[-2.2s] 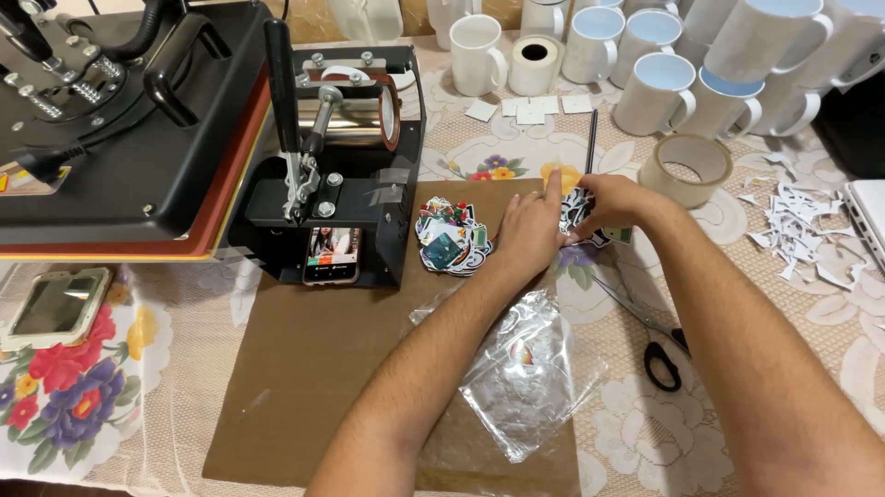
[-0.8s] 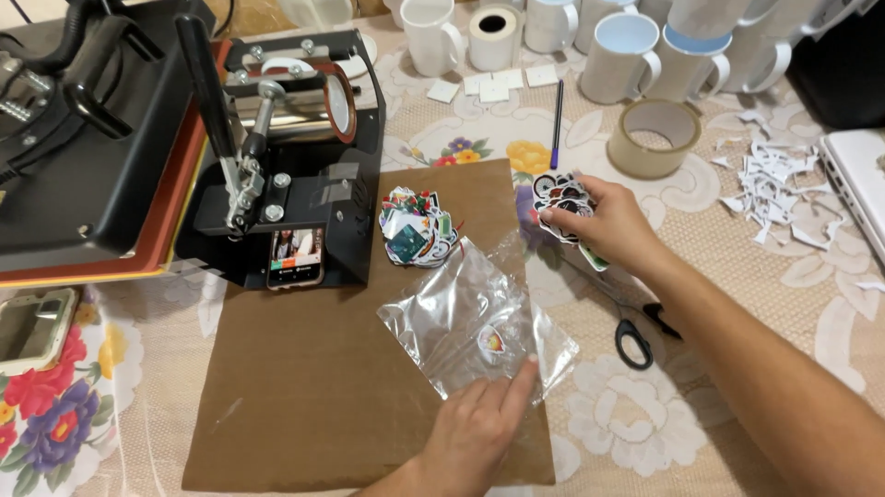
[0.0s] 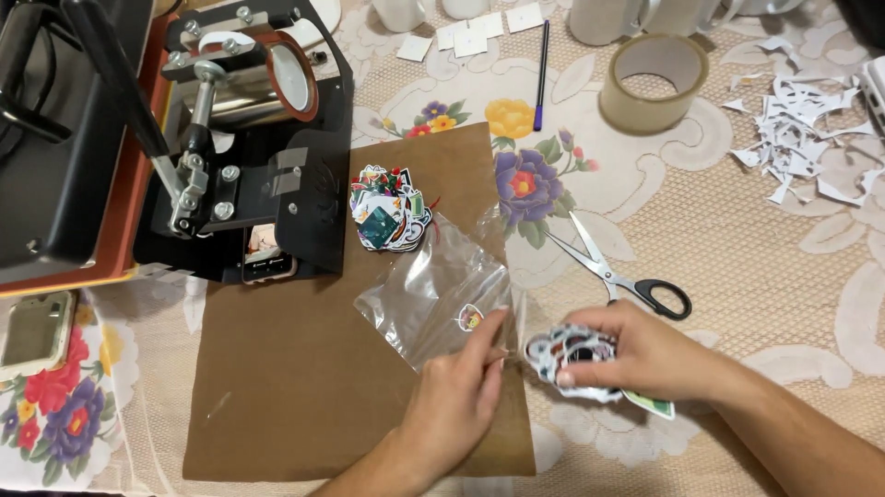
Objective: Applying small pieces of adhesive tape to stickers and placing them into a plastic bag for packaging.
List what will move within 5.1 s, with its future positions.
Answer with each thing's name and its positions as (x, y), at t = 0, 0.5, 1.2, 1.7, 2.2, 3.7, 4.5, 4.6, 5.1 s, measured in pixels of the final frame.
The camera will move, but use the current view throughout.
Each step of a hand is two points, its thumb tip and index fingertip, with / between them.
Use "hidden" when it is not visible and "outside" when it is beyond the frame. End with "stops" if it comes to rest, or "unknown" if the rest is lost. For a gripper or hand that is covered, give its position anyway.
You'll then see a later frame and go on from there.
stack of black-and-white and green stickers: (578, 363) (575, 401) (595, 392) (586, 399) (598, 401) (470, 344) (458, 334) stops
clear plastic bag: (442, 304) (445, 307) (451, 305) (455, 307) (458, 306) (481, 296) (481, 303) (481, 305) (504, 309)
left hand: (498, 368)/(502, 309) (513, 366)/(493, 302) (520, 354)/(505, 290) (529, 362)/(514, 288) (531, 357)/(508, 278) (514, 329)/(486, 237) (476, 355)/(487, 273) (481, 366)/(482, 284) (290, 285)/(207, 269)
right hand: (560, 381)/(559, 369) (563, 426)/(543, 392) (573, 409)/(563, 389) (569, 416)/(554, 386) (582, 411)/(572, 397) (518, 332)/(529, 342) (512, 271)/(512, 272) (506, 283)/(505, 283) (588, 274)/(584, 268)

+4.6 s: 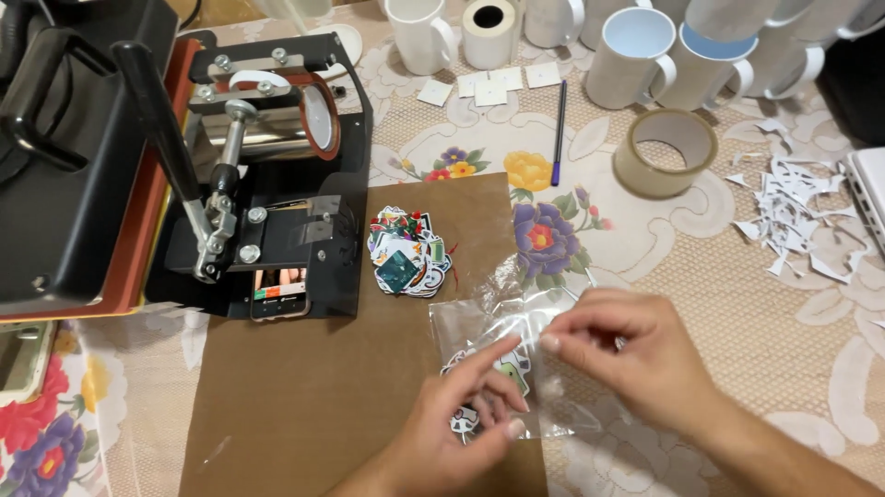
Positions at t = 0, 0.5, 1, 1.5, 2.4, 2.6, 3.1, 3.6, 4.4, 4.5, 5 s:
clear plastic bag: (512, 359) (525, 358) stops
smartphone with lit screen: (279, 287) (279, 287) (279, 275) (290, 184) (295, 170) stops
left hand: (516, 425)/(516, 340) (304, 320)/(219, 300) (304, 298)/(229, 275) (303, 255)/(280, 248) (321, 179)/(276, 171) (318, 173)/(280, 176) (326, 166)/(300, 194) (328, 167)/(302, 193) (324, 174)/(293, 187) stops
right hand: (543, 344)/(541, 342) (608, 329)/(604, 322) (614, 330)/(620, 291) (604, 328)/(620, 283) (602, 320)/(619, 275) (603, 320)/(619, 275) (600, 324)/(616, 279) stops

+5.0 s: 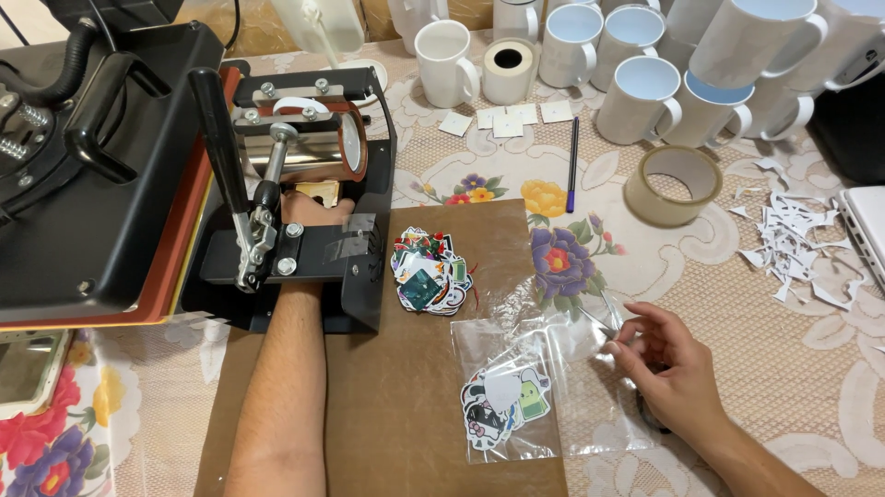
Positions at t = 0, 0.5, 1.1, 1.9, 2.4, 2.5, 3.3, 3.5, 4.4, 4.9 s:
smartphone with lit screen: (318, 192) (318, 194) (309, 211) (308, 224) stops
left hand: (348, 201)/(314, 210) (345, 206)/(311, 209) (342, 281)/(318, 255) (408, 397)/(410, 390) (471, 380)/(479, 380) (477, 386)/(490, 387) (492, 410)/(489, 406) (494, 411)/(489, 410) (291, 302)/(280, 275) (289, 302)/(298, 265)
right hand: (614, 350)/(624, 308) (613, 352)/(625, 307) (614, 353)/(627, 307) (580, 386)/(573, 352) (559, 421)/(511, 405) (557, 427)/(507, 405) (543, 427)/(513, 404) (542, 425)/(514, 404) (545, 420)/(524, 404) (543, 420)/(526, 402)

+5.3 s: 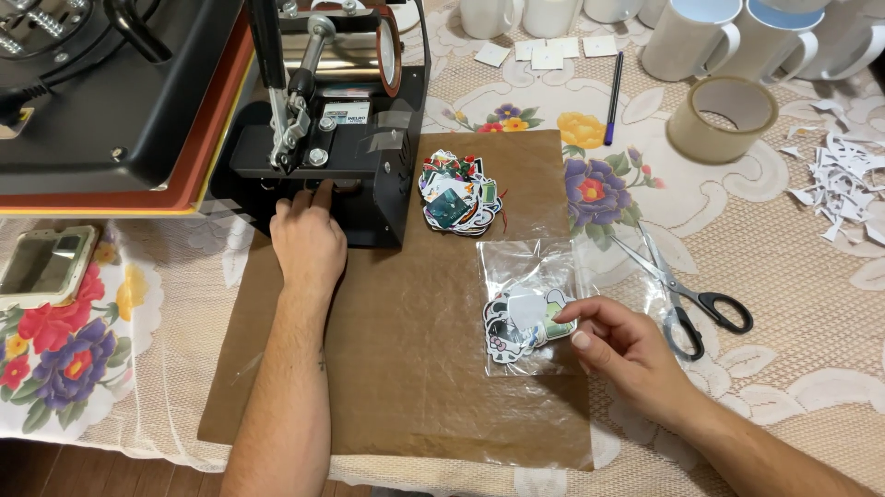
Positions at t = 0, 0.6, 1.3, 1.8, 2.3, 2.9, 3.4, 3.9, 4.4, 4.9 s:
black-handled scissors: (672, 284) (672, 284) (672, 284) (672, 284) (694, 307) (643, 388) (613, 393) (613, 394) (614, 378) (607, 385)
left hand: (318, 221)/(327, 181) (488, 297)/(487, 294) (526, 331)/(521, 331) (516, 314)/(511, 317) (521, 320)/(519, 324) (541, 300)/(553, 290) (569, 324)/(578, 314) (569, 321)/(576, 311) (525, 303)/(530, 272) (538, 314)/(526, 224)
right hand: (574, 336)/(558, 322) (578, 338)/(552, 330) (566, 351)/(543, 331) (672, 322)/(698, 242) (706, 348)/(715, 297) (621, 459)/(628, 382) (585, 461)/(589, 407) (585, 456)/(593, 407) (614, 402)/(620, 383) (642, 389)/(636, 365)

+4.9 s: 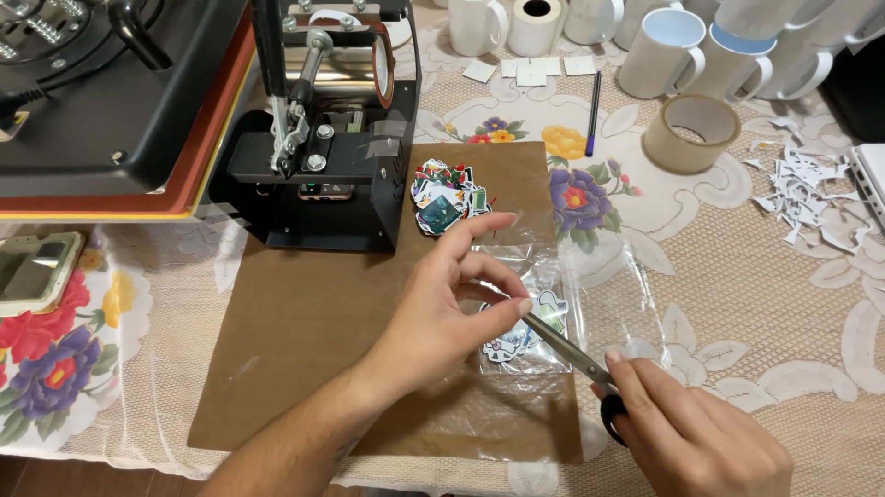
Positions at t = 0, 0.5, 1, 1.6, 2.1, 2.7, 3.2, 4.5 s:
black-handled scissors: (590, 367) (657, 308) (703, 279) stops
teal square sticker with white backing: (440, 214) (440, 214) (440, 214) (438, 233) (465, 280) (466, 287) (461, 287) (561, 314)
left hand: (525, 305)/(513, 222) (455, 285)/(413, 247) (408, 281)/(367, 260) (409, 275)/(381, 260) (453, 295)/(413, 228) (457, 299)/(417, 233) (460, 294)/(417, 231) (470, 310)/(469, 304)
right hand: (622, 375)/(617, 352) (660, 352)/(670, 304) (617, 248)/(598, 231) (456, 246)/(444, 230) (482, 293)/(462, 293) (483, 295)/(462, 288) (474, 304)/(450, 299) (527, 324)/(519, 297)

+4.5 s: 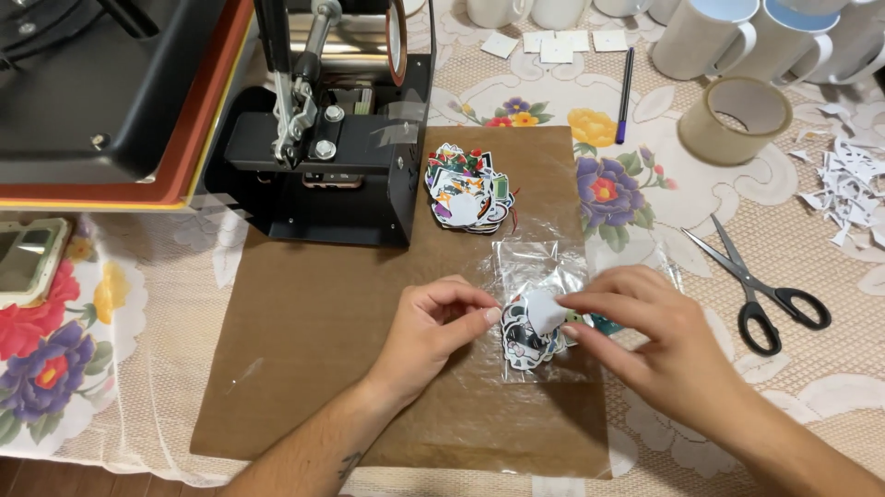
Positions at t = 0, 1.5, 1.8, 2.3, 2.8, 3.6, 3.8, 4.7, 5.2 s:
rounded white sticker: (465, 208) (456, 207) (484, 222) (554, 301) (546, 297) (555, 306) (558, 311) (559, 309) (552, 307)
left hand: (500, 315)/(499, 309) (461, 217)/(466, 212) (488, 238)/(496, 232) (518, 286)/(524, 251) (531, 305)/(545, 290) (546, 323)/(559, 304) (555, 337)/(566, 303) (549, 328)/(560, 301) (541, 325)/(540, 301)
right hand: (567, 335)/(556, 304) (608, 295)/(574, 282) (595, 282)/(570, 260) (577, 306)/(590, 257) (567, 317)/(565, 311) (560, 318)/(564, 315) (560, 320)/(567, 321) (557, 318)/(583, 286) (558, 308)/(570, 308)

